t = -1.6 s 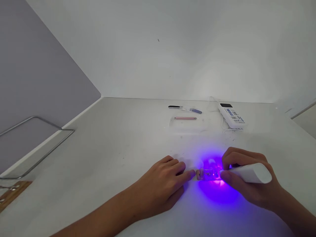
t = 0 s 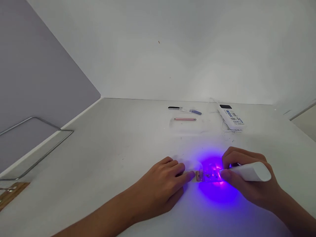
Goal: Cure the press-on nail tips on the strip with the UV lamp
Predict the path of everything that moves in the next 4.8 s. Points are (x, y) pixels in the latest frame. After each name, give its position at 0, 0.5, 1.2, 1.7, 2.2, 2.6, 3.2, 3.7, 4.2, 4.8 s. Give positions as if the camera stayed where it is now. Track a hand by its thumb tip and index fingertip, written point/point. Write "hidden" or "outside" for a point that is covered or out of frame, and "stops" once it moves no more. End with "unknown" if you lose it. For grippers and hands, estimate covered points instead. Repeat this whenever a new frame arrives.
white handheld UV lamp: (247, 172) (247, 172) (247, 172) (247, 173) (247, 173) (246, 173) (246, 175) (244, 177) stops
right hand: (219, 168)/(228, 179) (218, 168)/(227, 179) (218, 170)/(227, 179) (218, 170)/(226, 179) (218, 169)/(225, 179) (219, 170)/(226, 180) (219, 173)/(229, 181) (217, 175)/(229, 181) stops

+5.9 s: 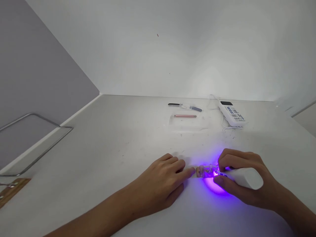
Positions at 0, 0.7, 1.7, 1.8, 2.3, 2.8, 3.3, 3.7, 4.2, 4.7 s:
white handheld UV lamp: (240, 177) (240, 177) (242, 175) (245, 174) (247, 169) (248, 168) (247, 168) stops
right hand: (215, 174)/(227, 183) (215, 174)/(227, 183) (215, 172)/(226, 181) (215, 170)/(223, 178) (220, 161)/(228, 174) (220, 161)/(229, 175) (219, 161)/(229, 174) stops

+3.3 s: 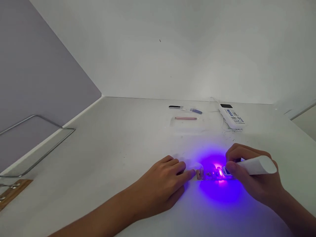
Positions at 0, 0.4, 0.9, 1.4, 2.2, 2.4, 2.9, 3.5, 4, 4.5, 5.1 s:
white handheld UV lamp: (251, 167) (250, 166) (250, 167) (250, 168) (250, 168) (249, 169) (249, 169) (249, 169) (249, 170) (249, 171) (249, 173)
right hand: (224, 160)/(233, 173) (224, 161)/(233, 174) (222, 161)/(232, 174) (222, 162)/(232, 175) (221, 162)/(231, 175) (221, 163)/(229, 174) (221, 163)/(231, 177) (221, 164)/(230, 176) (222, 163)/(230, 175) (221, 165)/(228, 175) (222, 167)/(227, 176)

